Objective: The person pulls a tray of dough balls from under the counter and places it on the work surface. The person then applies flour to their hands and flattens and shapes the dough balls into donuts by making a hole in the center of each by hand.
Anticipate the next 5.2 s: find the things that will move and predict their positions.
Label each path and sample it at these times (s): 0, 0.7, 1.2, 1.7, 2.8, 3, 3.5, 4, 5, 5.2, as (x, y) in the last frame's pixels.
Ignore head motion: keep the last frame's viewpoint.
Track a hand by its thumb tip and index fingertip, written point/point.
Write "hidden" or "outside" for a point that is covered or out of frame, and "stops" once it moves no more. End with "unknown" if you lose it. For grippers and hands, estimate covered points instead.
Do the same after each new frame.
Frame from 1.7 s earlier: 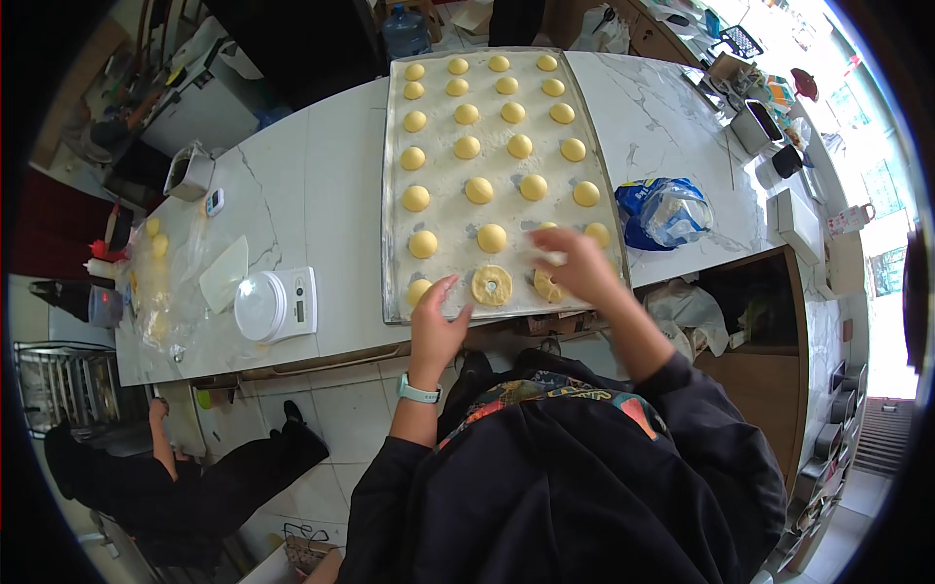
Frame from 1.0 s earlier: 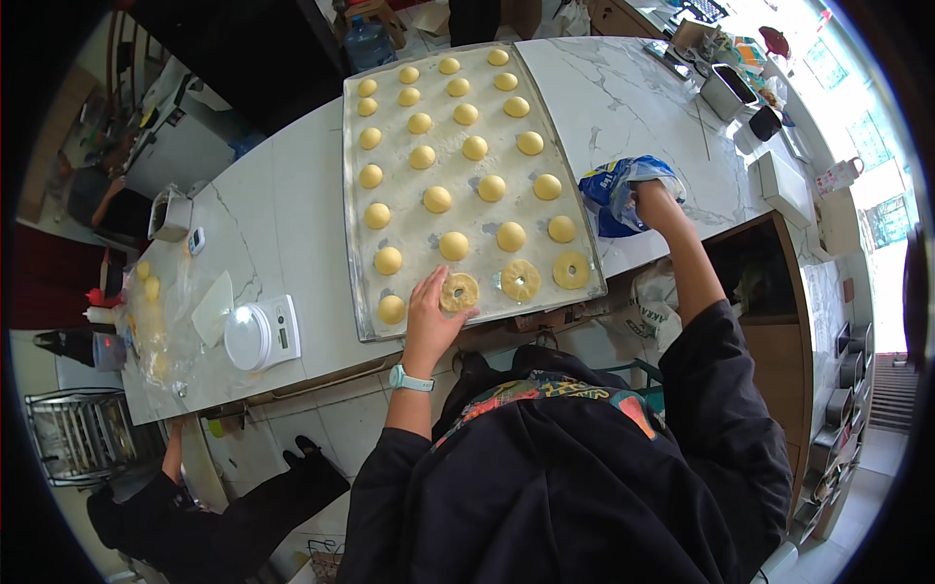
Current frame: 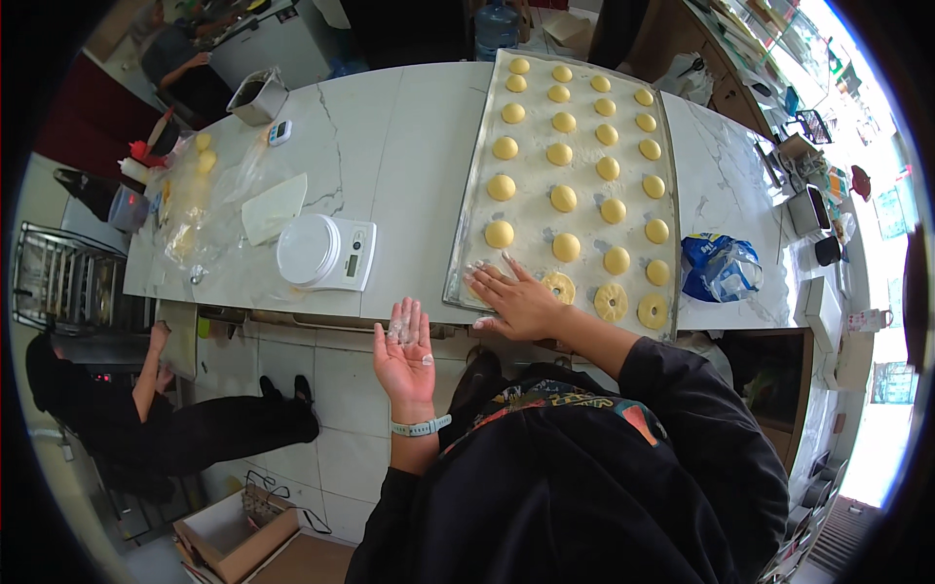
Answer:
yellow dough piece: (476, 289) (484, 282) (499, 272) (546, 260) (569, 283) (576, 288) (579, 290) (572, 287) (517, 287) (494, 281)
left hand: (372, 323)/(398, 299) (423, 315)/(444, 302) (502, 278)/(505, 271) (541, 260)/(545, 257) (554, 257)/(559, 254) (557, 261)/(563, 259) (559, 264)/(564, 266) (555, 267)/(561, 266) (468, 273)/(470, 274) (446, 275)/(448, 275)
right hand: (481, 320)/(474, 273) (499, 290)/(493, 278) (514, 306)/(517, 272) (556, 281)/(560, 257) (589, 272)/(581, 255) (587, 276)/(579, 254) (586, 269)/(577, 254) (585, 273)/(577, 257) (515, 285)/(506, 274) (505, 273)/(503, 254)

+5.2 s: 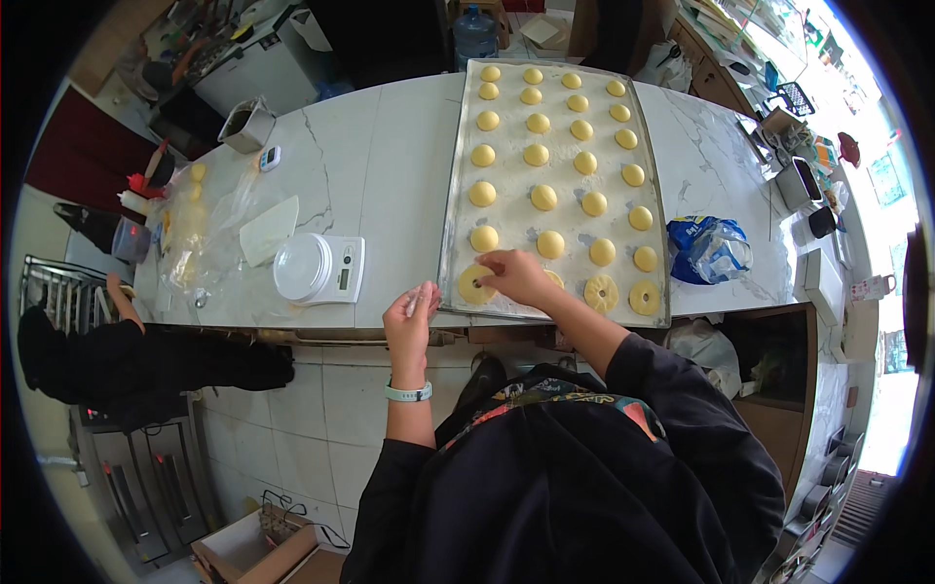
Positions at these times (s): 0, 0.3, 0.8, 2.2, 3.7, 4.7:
yellow dough piece: (644, 258) (644, 258) (644, 258) (629, 255) (596, 262) (555, 256)
left hand: (428, 283)/(432, 283) (453, 294)/(447, 284) (477, 289)/(474, 279) (545, 236)/(586, 241) (589, 264)/(593, 261) (548, 250)/(549, 237)
right hand: (488, 276)/(485, 258) (676, 249)/(673, 239) (704, 248)/(699, 240) (613, 280)/(633, 246) (594, 288)/(605, 267) (567, 257)/(567, 237)

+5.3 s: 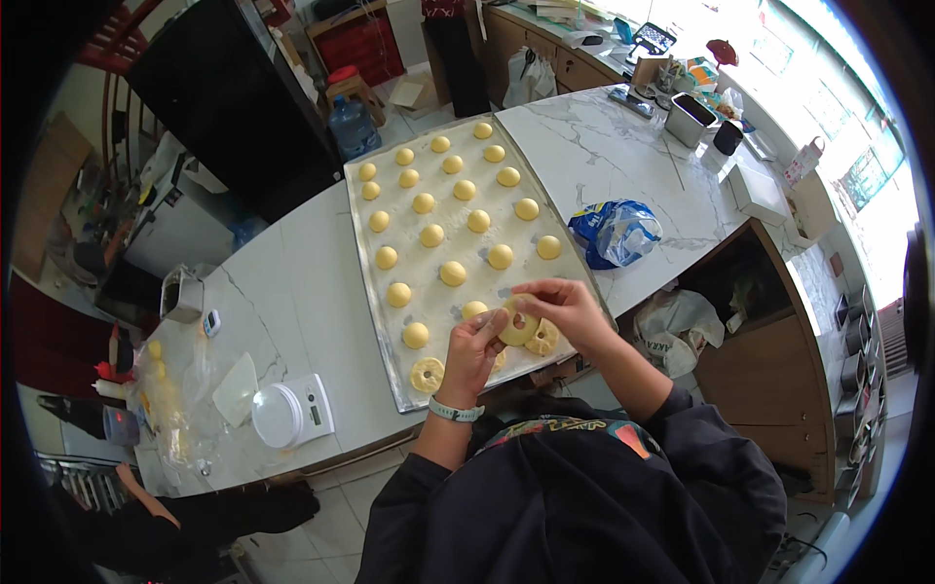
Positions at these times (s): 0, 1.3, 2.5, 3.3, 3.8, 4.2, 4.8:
yellow dough piece: (519, 320) (560, 281) (579, 297) (569, 274) stops
left hand: (496, 310)/(504, 305) (549, 270)/(552, 268) (569, 278)/(573, 282) (567, 295)/(553, 264) (491, 290)/(538, 284) (427, 342)/(451, 322) (436, 355)/(452, 336)
right hand: (524, 304)/(515, 290) (576, 266)/(564, 257) (582, 292)/(566, 283) (605, 232)/(600, 229) (562, 322)/(553, 293) (524, 342)/(509, 300) (538, 296)/(528, 295)

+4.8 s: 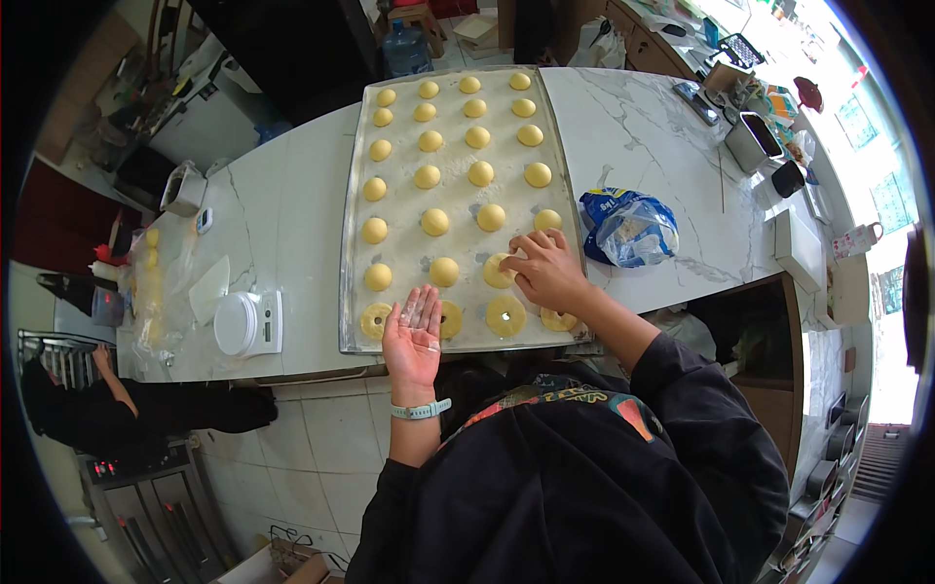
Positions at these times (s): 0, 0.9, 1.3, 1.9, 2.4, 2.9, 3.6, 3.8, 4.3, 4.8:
yellow dough piece: (498, 270) (501, 259) (525, 250) (537, 262) (552, 281) (560, 280) (547, 274) (551, 283) (541, 289) (505, 263)
left hand: (393, 302)/(416, 287) (495, 260)/(500, 258) (516, 248)/(521, 244) (518, 258)/(515, 239) (523, 266)/(528, 256) (525, 263)/(531, 258) (523, 257)/(530, 255) (529, 261)/(535, 261) (525, 265)/(530, 267) (460, 256)/(456, 244)
right hand: (520, 271)/(510, 266) (507, 287)/(514, 260) (529, 280)/(532, 253) (544, 260)/(539, 238) (550, 268)/(543, 249) (554, 271)/(544, 252) (559, 266)/(552, 253) (556, 269)/(548, 254) (541, 278)/(532, 255) (516, 254)/(514, 239)

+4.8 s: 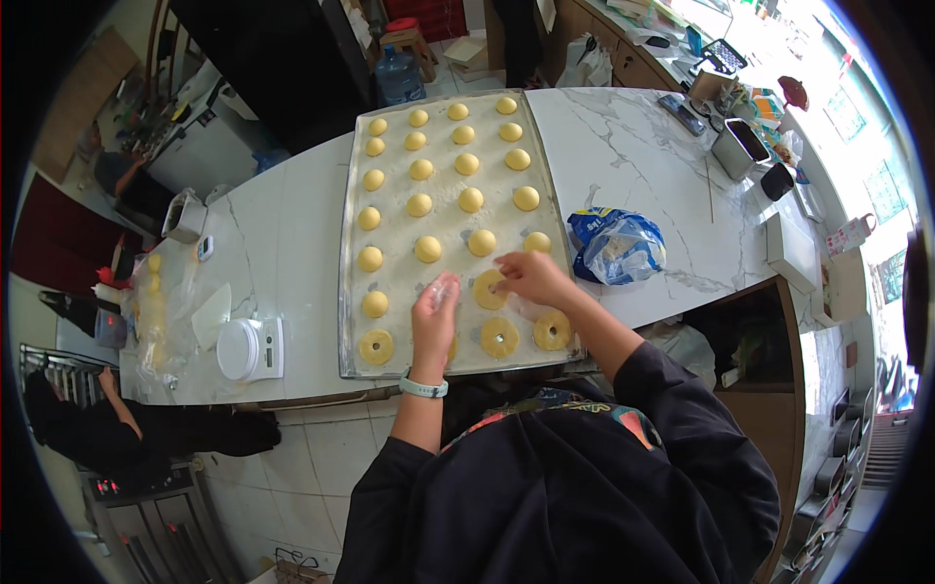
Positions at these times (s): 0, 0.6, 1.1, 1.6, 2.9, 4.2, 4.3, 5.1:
yellow dough piece: (431, 299) (431, 299) (430, 301) (434, 301) (461, 279) (507, 290) (508, 286) (506, 295)
left hand: (448, 284)/(445, 272) (479, 293)/(468, 274) (332, 339)/(364, 311) (348, 353)/(364, 332) (458, 273)/(464, 272) (481, 271)/(485, 262) (481, 271)/(485, 263) (488, 280)/(493, 275)
right hand: (503, 279)/(501, 264) (605, 266)/(597, 260) (434, 335)/(426, 289) (454, 301)/(441, 287) (475, 310)/(471, 277) (514, 281)/(506, 266) (516, 280)/(507, 266) (520, 286)/(513, 270)

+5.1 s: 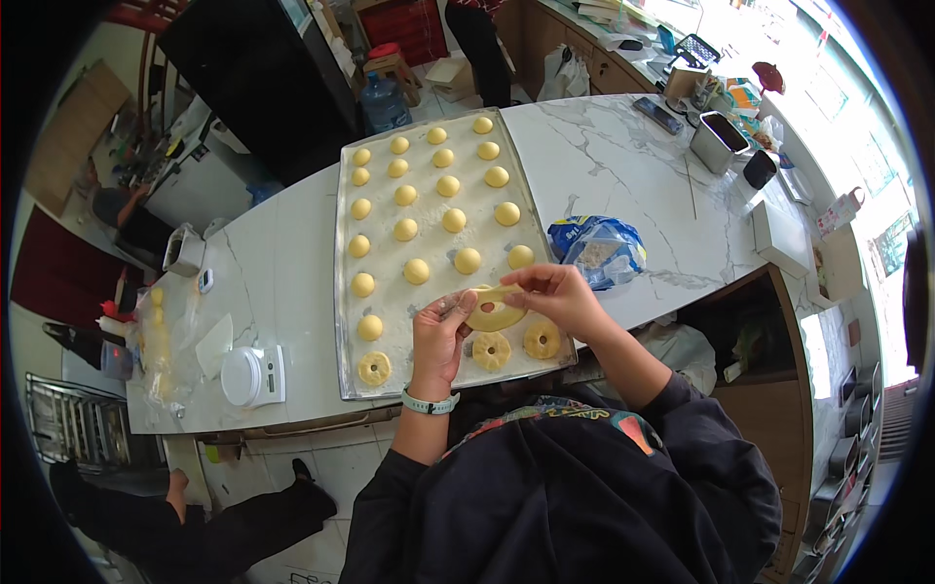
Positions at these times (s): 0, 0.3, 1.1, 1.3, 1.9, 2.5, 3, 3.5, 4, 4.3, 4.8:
yellow dough piece: (491, 308) (492, 313) (451, 344) (427, 317) (412, 307) (412, 307) (412, 307) (412, 307) (412, 307) (412, 307) hidden
yellow dough piece: (370, 327) (370, 327) (370, 327) (370, 327) (370, 327) (370, 327) (373, 328) (376, 328) (378, 328) (389, 337) (424, 311)
left hand: (475, 295)/(480, 289) (479, 299)/(487, 295) (443, 323)/(452, 321) (386, 329)/(388, 317) (438, 326)/(416, 290) (401, 314)/(398, 307) (306, 382)/(336, 351) (311, 397)/(327, 374) (328, 385)/(342, 366) (370, 350)/(389, 341) (422, 306)/(425, 300)
right hand: (507, 298)/(499, 283) (510, 294)/(502, 283) (461, 338)/(452, 322) (434, 318)/(430, 306) (625, 262)/(616, 254) (587, 281)/(585, 272) (378, 358)/(363, 320) (389, 329)/(371, 311) (392, 329)/(384, 323) (400, 343)/(398, 325) (442, 335)/(433, 305)

